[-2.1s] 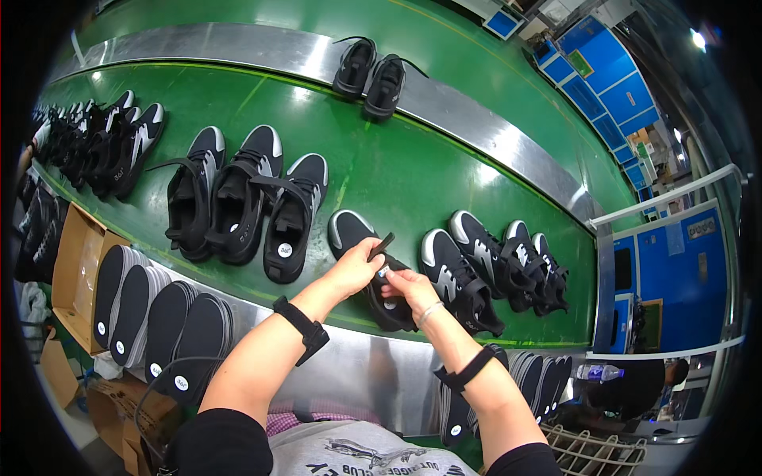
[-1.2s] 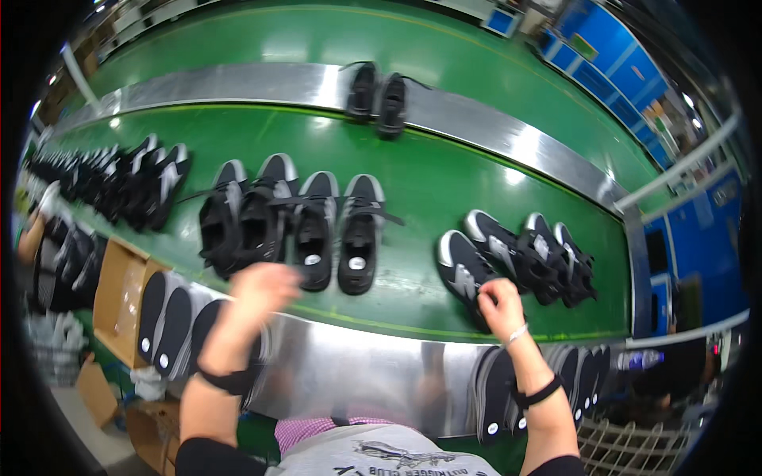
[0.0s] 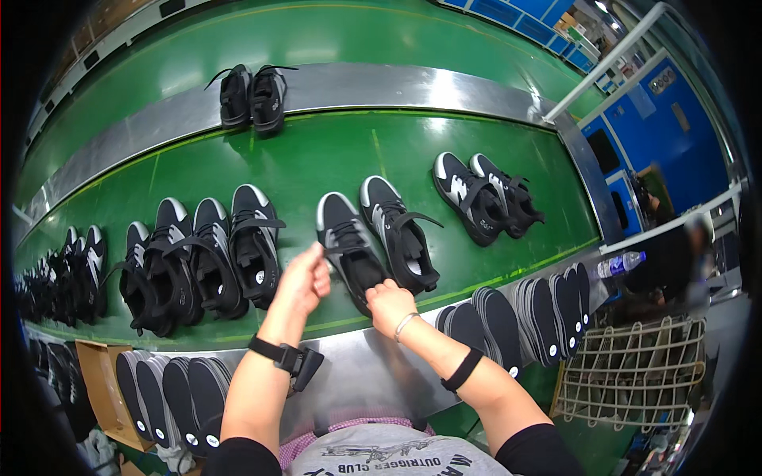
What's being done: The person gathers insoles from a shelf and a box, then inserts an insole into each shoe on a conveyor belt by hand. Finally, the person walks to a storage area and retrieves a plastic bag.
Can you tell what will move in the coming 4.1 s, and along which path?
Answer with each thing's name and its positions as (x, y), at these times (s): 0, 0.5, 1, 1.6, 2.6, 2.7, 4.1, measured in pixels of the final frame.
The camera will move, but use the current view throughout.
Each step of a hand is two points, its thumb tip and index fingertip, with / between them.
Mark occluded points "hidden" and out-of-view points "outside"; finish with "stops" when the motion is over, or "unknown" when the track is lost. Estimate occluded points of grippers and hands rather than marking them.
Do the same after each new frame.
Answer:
black and grey sneaker: (351, 252) (352, 254) (352, 252) (346, 264) (376, 250) (385, 246) (461, 233)
black insole with white sticker: hidden (461, 335) (470, 335) (426, 312) (467, 342) (468, 339) (479, 321)
left hand: (315, 241)/(318, 263) (356, 278)/(348, 245) (359, 274)/(363, 249) (355, 243)/(352, 247) (391, 272)/(351, 238) (398, 268)/(362, 233) unknown
right hand: (375, 310)/(373, 301) (446, 346)/(462, 329) (461, 358)/(480, 343) (433, 338)/(435, 329) (461, 366)/(474, 350) (459, 364)/(473, 348) (605, 324)/(609, 323)

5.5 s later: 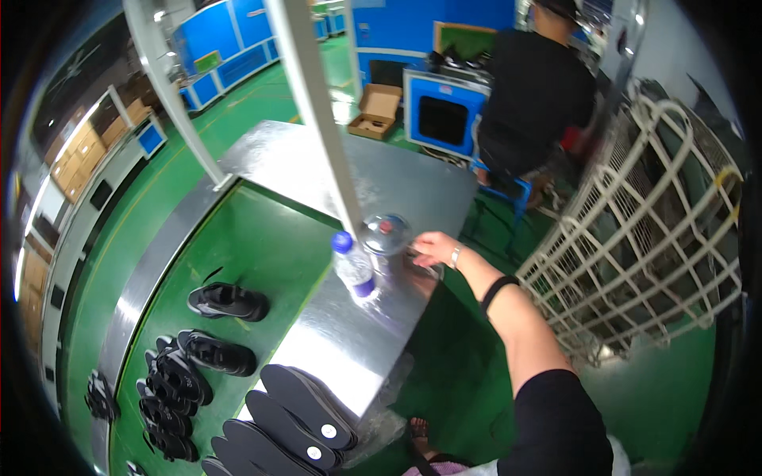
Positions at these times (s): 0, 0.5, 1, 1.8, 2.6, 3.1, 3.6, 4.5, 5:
right hand: (410, 245)/(409, 247) outside outside outside outside outside outside outside outside

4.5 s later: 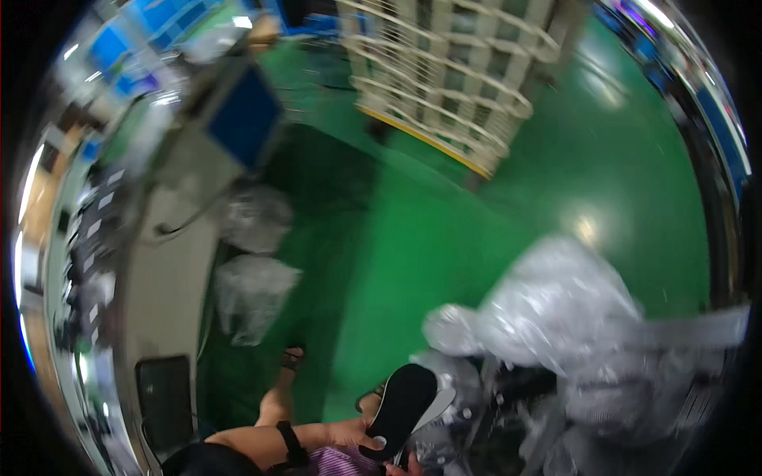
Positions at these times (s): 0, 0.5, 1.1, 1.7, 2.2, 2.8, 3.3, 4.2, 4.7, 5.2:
black and grey sneaker: hidden (76, 338) (76, 338) (76, 338) (81, 336) (79, 342) (82, 357) (95, 354) stops
black insole with white sticker: (400, 411) (151, 375) (95, 390) (107, 370) (66, 346) (61, 338) (75, 354) hidden hidden (91, 381)
black insole with white sticker: hidden (140, 366) (114, 373) (100, 377) (98, 362) stops
black insole with white sticker: (433, 405) (257, 360) (127, 285) (122, 260) stops
left hand: (380, 446)/(389, 433) (175, 441)/(185, 431) (107, 412)/(109, 401) (99, 380)/(106, 378) (86, 333)/(80, 329) (76, 333)/(78, 333) (80, 350)/(81, 346) (80, 350)/(83, 348) (83, 352)/(85, 351) (85, 355)/(86, 350)
right hand: (390, 461)/(403, 442) (240, 453)/(245, 414) (113, 340)/(106, 315) (117, 382)/(104, 360) (74, 356)/(74, 346) (68, 335)/(68, 330) (78, 348)/(80, 345) (101, 354)/(106, 350) (96, 359)/(101, 355) (85, 353)/(91, 354)

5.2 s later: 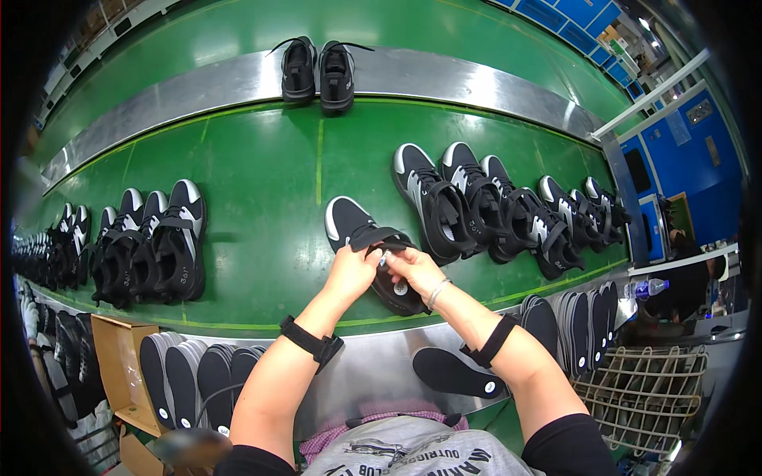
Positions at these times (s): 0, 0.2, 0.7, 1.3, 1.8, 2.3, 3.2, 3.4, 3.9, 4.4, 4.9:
black and grey sneaker: (375, 255) (372, 254) (309, 236) stops
black and grey sneaker: (432, 203) (432, 203) (432, 203) (414, 225) (396, 248) (398, 250) (400, 266) (391, 264) (389, 260) (388, 261) (376, 270)
black insole with white sticker: (541, 336) (541, 336) (541, 336) (541, 336) (539, 337) (536, 335) hidden hidden hidden hidden (404, 294)
left hand: (376, 253)/(377, 241) (371, 249)/(373, 237) (386, 299)/(385, 286) (133, 277)/(110, 260) (393, 268)/(403, 213) (399, 247)/(395, 232) (413, 248)/(406, 247) (407, 247)/(400, 247) (406, 245)/(398, 244) (405, 250)/(398, 248) (388, 253)/(377, 254)
right hand: (385, 259)/(382, 263) (383, 259)/(384, 261) (394, 297)/(392, 290) (416, 279)/(428, 274) (531, 348)/(548, 336) (541, 339)/(541, 338) (411, 280)/(414, 272) (416, 311)/(424, 286) (413, 281)/(415, 272) (407, 281)/(406, 269) (416, 324)/(415, 314)

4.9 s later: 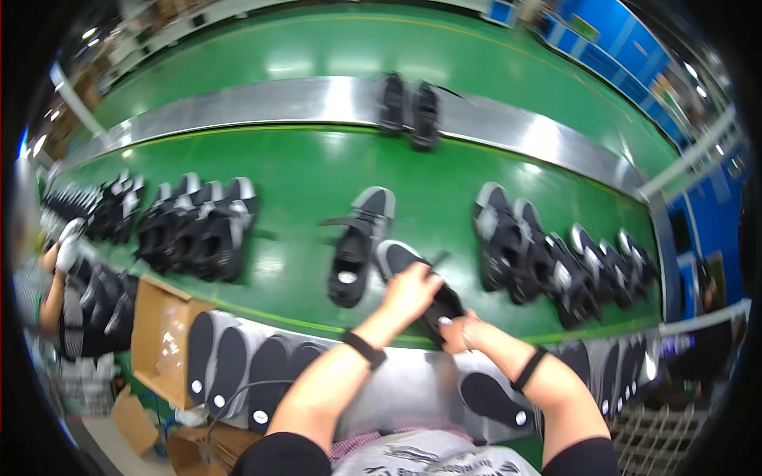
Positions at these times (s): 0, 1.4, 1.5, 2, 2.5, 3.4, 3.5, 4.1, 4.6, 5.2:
black and grey sneaker: (423, 292) (415, 257) stops
black and grey sneaker: (495, 236) (491, 238) (490, 239) (466, 274) (468, 274) (470, 283) (470, 284) (460, 287) (469, 281) (468, 280)
black and grey sneaker: (530, 250) (534, 248) (534, 249) (528, 265) stops
black insole with white sticker: (495, 401) (495, 401) (495, 401) (495, 401) (495, 401) (515, 406) (516, 403) (532, 318) (548, 393) (537, 399)
black insole with white sticker: (443, 319) (419, 287) stops
black insole with white sticker: (579, 380) (579, 380) (579, 380) (579, 380) (579, 380) (579, 380) (579, 380) (579, 380) (579, 380) (596, 377)
left hand: (438, 277)/(428, 277) (200, 286)/(204, 281) (165, 308)/(148, 300) (468, 288)/(454, 270) (490, 266)/(489, 264) (487, 262)/(482, 261) (487, 262)/(483, 264) (483, 272)/(481, 270) (490, 259)/(482, 257) (489, 262)/(479, 261)
right hand: (449, 348)/(450, 340) (505, 283)/(517, 268) (502, 283)/(511, 270) (481, 330)/(489, 320) (483, 326)/(489, 316) (496, 422)/(504, 401) (498, 420)/(507, 400) (520, 338)/(523, 336) (518, 404)/(528, 392) (573, 382)/(591, 372)

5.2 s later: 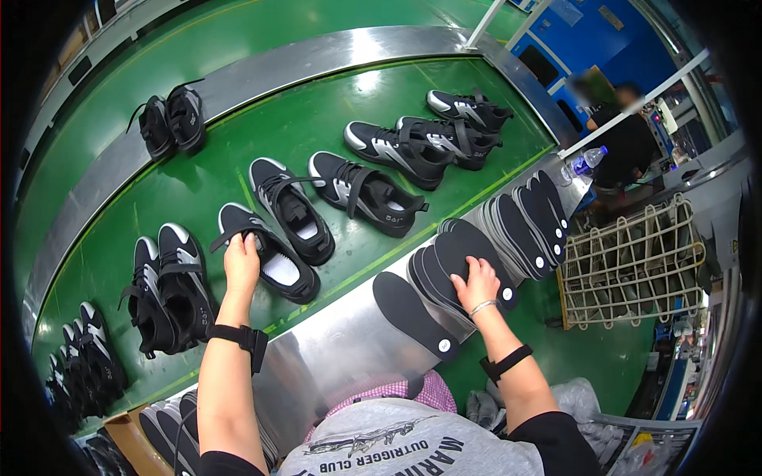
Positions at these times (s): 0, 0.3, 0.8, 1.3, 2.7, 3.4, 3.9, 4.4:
black and grey sneaker: (269, 252) (268, 253) (267, 254) (277, 253) (276, 255) (275, 259) (278, 248) (289, 242)
black insole with white sticker: (443, 283) (443, 283) (443, 283) (451, 283) (344, 279) (258, 284) (255, 255) hidden
black insole with white sticker: (479, 262) (468, 273) (394, 343) (390, 349) (390, 349) (390, 349) (390, 349) hidden
left hand: (250, 234)/(246, 237) (252, 234)/(247, 238) (252, 233)/(248, 238) (268, 235)/(266, 232) (275, 242)/(271, 240) (277, 241)/(276, 241) (279, 237)/(276, 230) (293, 232)/(296, 229)
right hand: (455, 279)/(471, 258) (468, 274)/(484, 246) (392, 340)/(398, 315) (462, 301)/(469, 274) (430, 288)/(427, 275) (307, 273)/(308, 268) (327, 268)/(329, 265) (283, 250)/(283, 245)

